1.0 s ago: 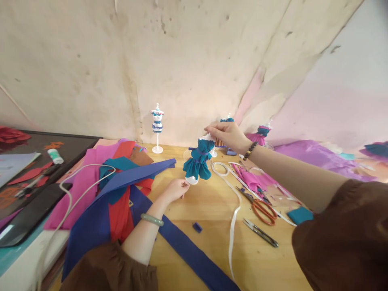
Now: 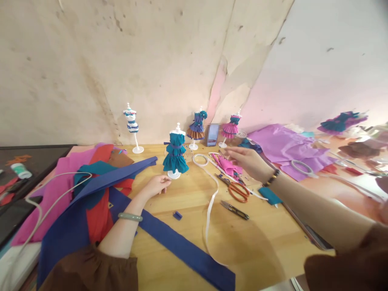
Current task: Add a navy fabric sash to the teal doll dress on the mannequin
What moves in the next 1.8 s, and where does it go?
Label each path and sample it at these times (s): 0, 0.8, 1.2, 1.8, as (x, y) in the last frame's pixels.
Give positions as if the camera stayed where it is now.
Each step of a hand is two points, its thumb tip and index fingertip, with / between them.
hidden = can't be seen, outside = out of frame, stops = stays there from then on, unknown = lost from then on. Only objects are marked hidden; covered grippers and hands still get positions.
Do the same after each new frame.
left hand: (172, 183)/(172, 183) (164, 182)/(164, 188) (151, 188)/(152, 207) (144, 194)/(146, 187)
right hand: (226, 152)/(223, 150) (258, 211)/(250, 212) (265, 211)/(251, 211) (241, 221)/(239, 219)

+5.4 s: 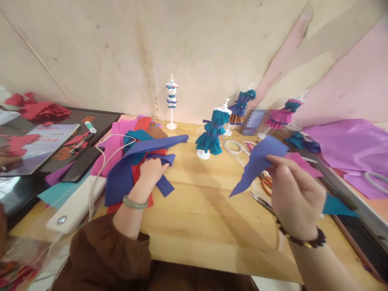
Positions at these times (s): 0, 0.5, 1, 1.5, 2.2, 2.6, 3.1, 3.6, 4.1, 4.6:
short navy fabric strip: (258, 161) (223, 200) (217, 201) (217, 182) (208, 180) (191, 171) (196, 168) stops
long navy fabric strip: (162, 179) (159, 172) stops
white tape strip: (280, 234) (280, 234) (280, 234) (280, 234) (280, 234) (280, 234) (280, 234) (253, 204) (233, 182) (231, 192)
left hand: (168, 164)/(159, 165) (208, 207)/(207, 193) (210, 214)/(209, 208) (191, 184)/(197, 185) (198, 185)/(198, 174) (201, 184)/(198, 172) (201, 187)/(198, 173) (200, 187)/(198, 174) (213, 183)/(213, 180) (232, 187)/(231, 189)
right hand: (278, 169)/(265, 159) (211, 230)/(209, 232) (225, 196)/(224, 203) (240, 187)/(236, 185) (237, 208)/(227, 206) (207, 199)/(203, 197) (276, 213)/(272, 194) unknown

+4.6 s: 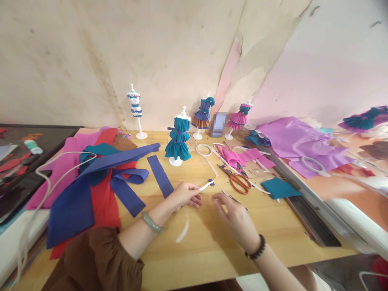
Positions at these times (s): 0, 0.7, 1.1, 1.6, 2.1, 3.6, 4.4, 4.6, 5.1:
short navy fabric strip: (162, 179) (162, 179) (162, 179) (162, 179) (162, 179) (162, 179) (167, 184) stops
white tape strip: (193, 202) (179, 212) (177, 212) (176, 212) (187, 211) hidden hidden hidden hidden
black and silver thread snips: (233, 200) (226, 185) (214, 180) (219, 192) (225, 205) (233, 202) stops
left hand: (203, 193)/(202, 194) (203, 192)/(201, 194) (202, 192)/(202, 195) (201, 193)/(202, 195) (199, 190)/(198, 189) (174, 196)/(174, 186) (178, 206)/(178, 209) (177, 204)/(177, 208) (175, 207)/(176, 209)
right hand: (215, 202)/(212, 200) (234, 188)/(226, 185) (219, 177)/(220, 180) (218, 179)/(219, 183) (230, 204)/(224, 200) (190, 211)/(184, 205) (185, 209)/(179, 207) (183, 208)/(180, 208) (184, 205)/(181, 208)

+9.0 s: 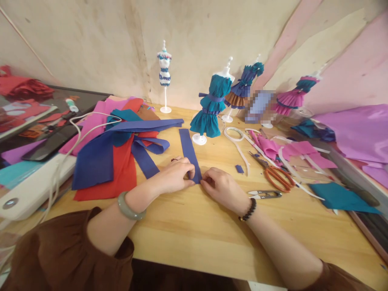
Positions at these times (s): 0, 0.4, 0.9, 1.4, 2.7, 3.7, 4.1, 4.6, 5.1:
left hand: (194, 182)/(191, 180) (194, 182)/(193, 179) (198, 181)/(193, 178) (197, 181)/(194, 179) (195, 184)/(197, 185) (190, 179)/(196, 183) (198, 188)/(200, 184) (195, 182)/(197, 187) (200, 179)/(200, 179)

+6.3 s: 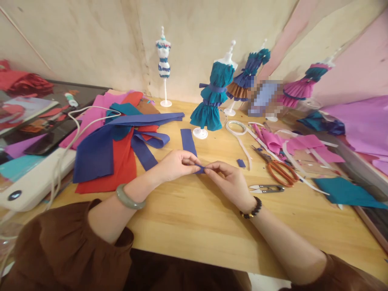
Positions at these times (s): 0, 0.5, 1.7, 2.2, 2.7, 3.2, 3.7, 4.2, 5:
left hand: (200, 170)/(201, 167) (198, 167)/(199, 165) (202, 169)/(200, 167) (205, 175)/(203, 163) (201, 171)/(202, 173) (204, 172)/(205, 170) (200, 167)/(204, 165) (199, 166)/(204, 152) (203, 169)/(204, 166)
right hand: (206, 170)/(204, 170) (208, 169)/(204, 166) (209, 170)/(206, 167) (210, 171)/(205, 163) (208, 172)/(204, 162) (210, 170)/(206, 161) (211, 168)/(209, 159) (211, 167)/(209, 161) (208, 170)/(205, 164)

